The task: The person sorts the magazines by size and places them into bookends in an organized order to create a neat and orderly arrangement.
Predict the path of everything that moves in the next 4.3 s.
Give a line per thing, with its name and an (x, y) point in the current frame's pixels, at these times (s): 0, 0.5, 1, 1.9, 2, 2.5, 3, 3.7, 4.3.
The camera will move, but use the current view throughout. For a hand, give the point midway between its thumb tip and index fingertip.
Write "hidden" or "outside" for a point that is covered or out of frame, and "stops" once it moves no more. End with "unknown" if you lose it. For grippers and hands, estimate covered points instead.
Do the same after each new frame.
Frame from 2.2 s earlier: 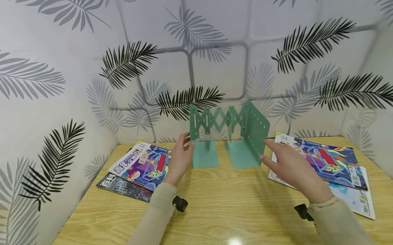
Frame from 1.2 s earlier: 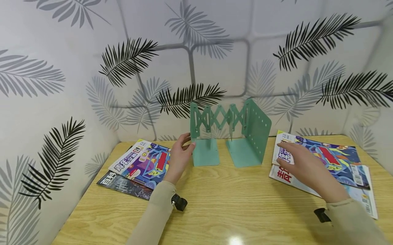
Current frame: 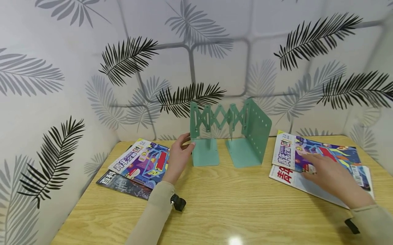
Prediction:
right hand: (292, 162) (296, 165) (297, 165) (299, 166) (298, 164) (298, 167) (299, 165) (300, 162) (304, 158)

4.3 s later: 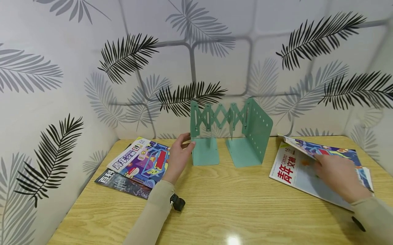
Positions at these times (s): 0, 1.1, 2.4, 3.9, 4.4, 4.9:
colorful magazine with yellow back cover: (321, 150) (310, 138) (328, 135) (304, 138) (299, 138) (299, 141)
right hand: (305, 158) (315, 150) (329, 150) (305, 146) (301, 148) (300, 153)

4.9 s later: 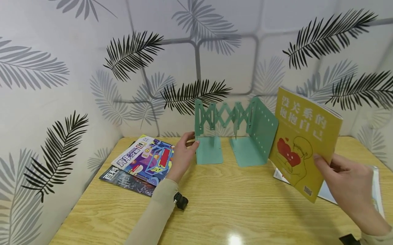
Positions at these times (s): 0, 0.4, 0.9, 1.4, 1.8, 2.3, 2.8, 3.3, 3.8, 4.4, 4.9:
colorful magazine with yellow back cover: (305, 141) (305, 149) (299, 160) (284, 146) (279, 139) (271, 133) (264, 130) (260, 128) (257, 124) (251, 124) (249, 124)
right hand: (307, 154) (309, 161) (309, 171) (293, 157) (288, 149) (278, 144) (270, 140) (266, 137) (260, 134) (254, 133) (249, 132)

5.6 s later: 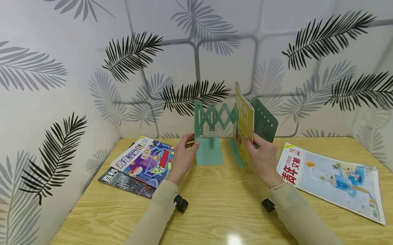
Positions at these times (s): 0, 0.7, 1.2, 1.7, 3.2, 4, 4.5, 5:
right hand: (243, 134) (240, 137) (239, 138) (236, 138) (236, 138) (239, 133) (240, 134) (250, 137)

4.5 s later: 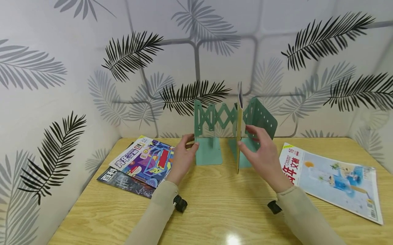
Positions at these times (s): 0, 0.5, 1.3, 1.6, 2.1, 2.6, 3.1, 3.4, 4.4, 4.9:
white and blue magazine with red title and brown back cover: (327, 180) (327, 180) (327, 180) (327, 180) (327, 180) (327, 180) (327, 180) (327, 180) (327, 180) (334, 174)
right hand: (240, 134) (249, 137) (266, 150) (273, 155) (287, 160) (294, 166) (292, 175) (292, 177) (291, 179) (289, 179)

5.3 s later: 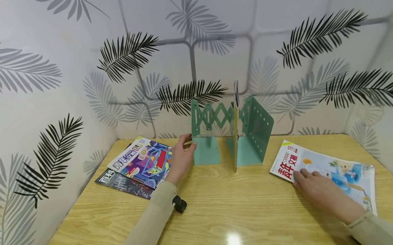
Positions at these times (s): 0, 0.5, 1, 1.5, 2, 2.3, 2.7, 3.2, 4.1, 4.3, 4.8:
white and blue magazine with red title and brown back cover: (325, 172) (325, 173) (324, 170) (327, 166) (327, 164) (330, 165) (330, 164) (338, 159) (316, 149) (315, 146) (319, 141)
right hand: (287, 176) (290, 178) (290, 173) (295, 173) (297, 173) (299, 172) (299, 169) (304, 163) (316, 158) (316, 157) (319, 150)

